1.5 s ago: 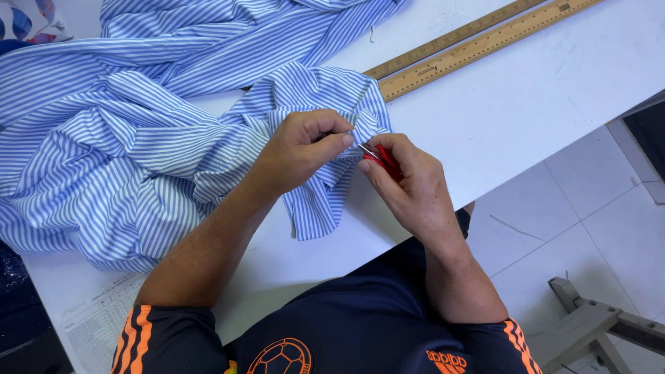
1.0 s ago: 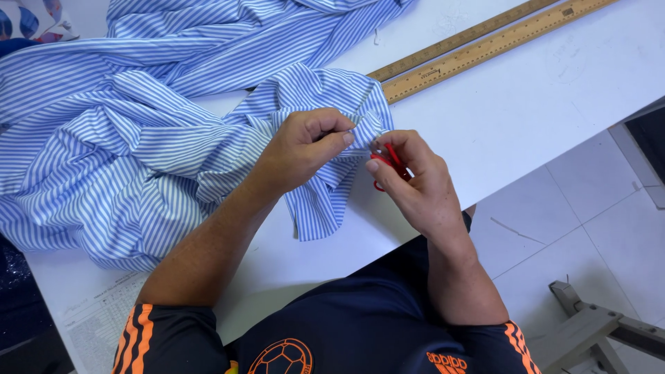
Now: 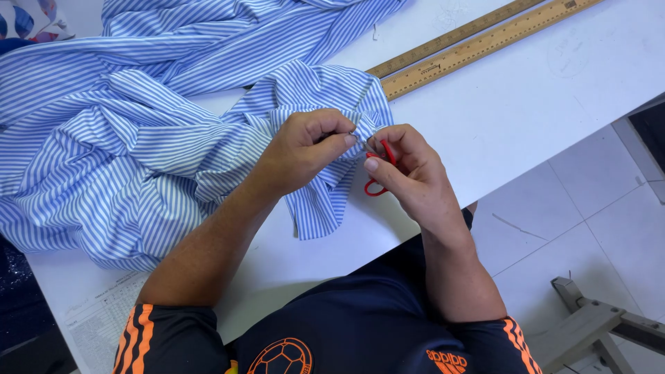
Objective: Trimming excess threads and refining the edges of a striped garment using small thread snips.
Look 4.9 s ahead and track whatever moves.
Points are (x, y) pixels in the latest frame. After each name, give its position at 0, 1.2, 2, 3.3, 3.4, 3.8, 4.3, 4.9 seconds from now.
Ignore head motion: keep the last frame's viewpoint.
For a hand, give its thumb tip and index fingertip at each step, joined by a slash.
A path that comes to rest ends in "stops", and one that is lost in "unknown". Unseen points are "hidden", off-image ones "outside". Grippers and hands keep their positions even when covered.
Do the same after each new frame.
red thread snips: (382, 160) (386, 159) (389, 158) (397, 152) (397, 156) (390, 160) (387, 159) (392, 167)
right hand: (367, 160)/(370, 143) (368, 162)/(375, 145) (368, 159)/(375, 142) (372, 151)/(377, 130) (376, 157)/(380, 133) (370, 157)/(375, 139) stops

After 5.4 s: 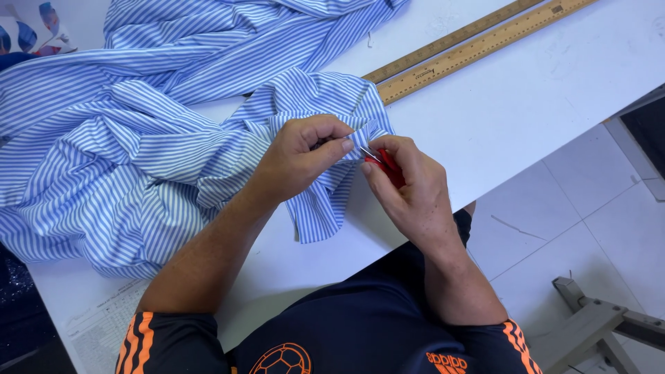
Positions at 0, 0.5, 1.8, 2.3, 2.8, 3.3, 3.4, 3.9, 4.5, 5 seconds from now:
red thread snips: (386, 165) (383, 162) (387, 166) (386, 167) (386, 167) (384, 169) (389, 181) (385, 166) stops
right hand: (366, 163)/(371, 146) (363, 164)/(370, 142) (369, 167)/(375, 150) (368, 166)/(373, 151) (367, 167)/(372, 150) (363, 174)/(368, 152) (366, 180)/(369, 157) (366, 160)/(371, 145) stops

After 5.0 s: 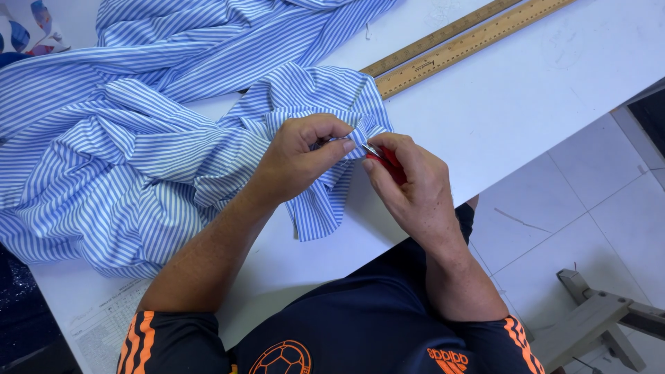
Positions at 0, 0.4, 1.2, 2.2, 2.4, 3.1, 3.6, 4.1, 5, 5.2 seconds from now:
red thread snips: (386, 161) (386, 160) (387, 174) (403, 180) (408, 158) (407, 155) (386, 169) stops
right hand: (366, 157)/(370, 139) (368, 158)/(373, 139) (353, 165)/(366, 152) (374, 170)/(371, 170) (376, 155)/(369, 130) (391, 155)/(396, 145) (369, 169)/(370, 151) stops

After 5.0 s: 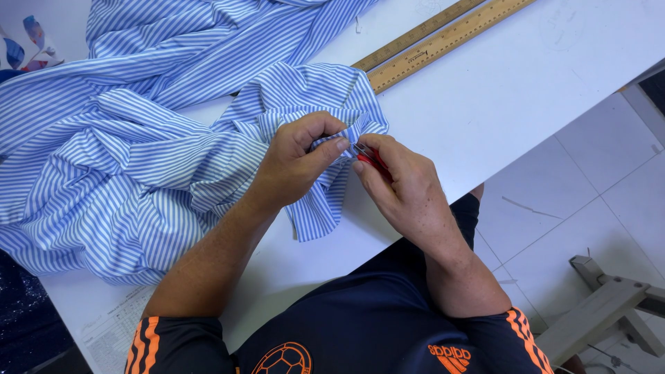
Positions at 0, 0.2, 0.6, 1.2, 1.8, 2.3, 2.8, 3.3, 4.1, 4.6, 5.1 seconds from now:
red thread snips: (374, 162) (372, 162) (370, 160) (370, 159) (380, 159) (394, 157) (389, 157) (381, 161) stops
left hand: (346, 137)/(355, 141) (346, 137)/(354, 141) (347, 138)/(352, 145) (346, 141)/(347, 150) (358, 150)/(361, 149) (352, 142)/(355, 141) stops
right hand: (358, 162)/(358, 144) (358, 160)/(357, 142) (355, 159)/(356, 144) (354, 160)/(357, 147) (364, 159)/(368, 151) (375, 154)/(373, 138) (373, 150)/(372, 137) (367, 160)/(362, 151) (365, 160)/(362, 154) (365, 159)/(361, 155) (370, 149)/(360, 141)

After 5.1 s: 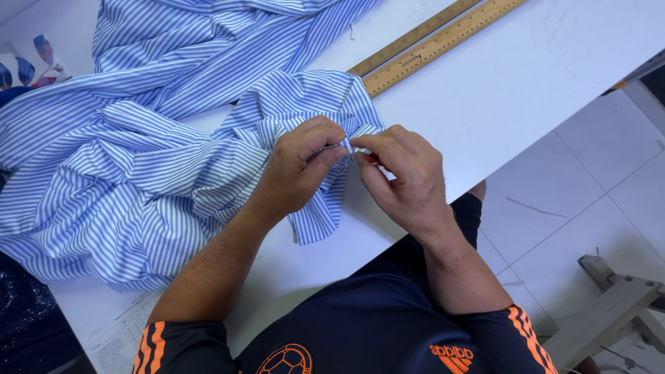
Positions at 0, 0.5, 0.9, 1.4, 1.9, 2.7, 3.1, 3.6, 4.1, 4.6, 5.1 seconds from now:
red thread snips: (373, 159) (398, 144) (456, 22) outside (364, 93) (346, 155) (349, 150) (350, 150) (351, 150) (346, 152) (410, 126)
blue and white striped shirt: (190, 152) (187, 153) (192, 151) (185, 155) (165, 157) (159, 164) (167, 158) (174, 152) stops
left hand: (344, 143)/(350, 149) (338, 137)/(344, 148) (333, 139)/(338, 139) (317, 134)/(333, 131) (291, 133)/(305, 127) (309, 136)/(321, 125) (318, 136)/(329, 123) (319, 134)/(332, 126) (321, 139)/(331, 136) stops
right hand: (363, 150)/(353, 143) (388, 132)/(380, 134) (443, 31)/(436, 34) outside (336, 110)/(324, 77) (325, 155)/(326, 140) (328, 153)/(328, 140) (336, 153)/(334, 143) (334, 154)/(336, 137) (330, 151)/(334, 132) (388, 119)/(403, 99)

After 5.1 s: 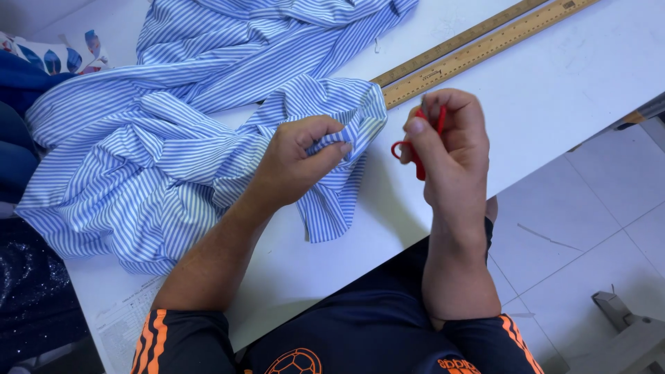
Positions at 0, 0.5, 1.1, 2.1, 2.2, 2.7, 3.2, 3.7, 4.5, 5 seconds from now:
red thread snips: (429, 135) (374, 164) stops
right hand: (409, 128)/(424, 109) (356, 167)/(355, 151) (359, 164)/(358, 150) (355, 165)/(354, 151) (354, 164)/(353, 153) (355, 165)/(354, 154) (356, 156)/(361, 140) (356, 170)/(358, 151) (357, 167)/(356, 154) (356, 164)/(357, 150)

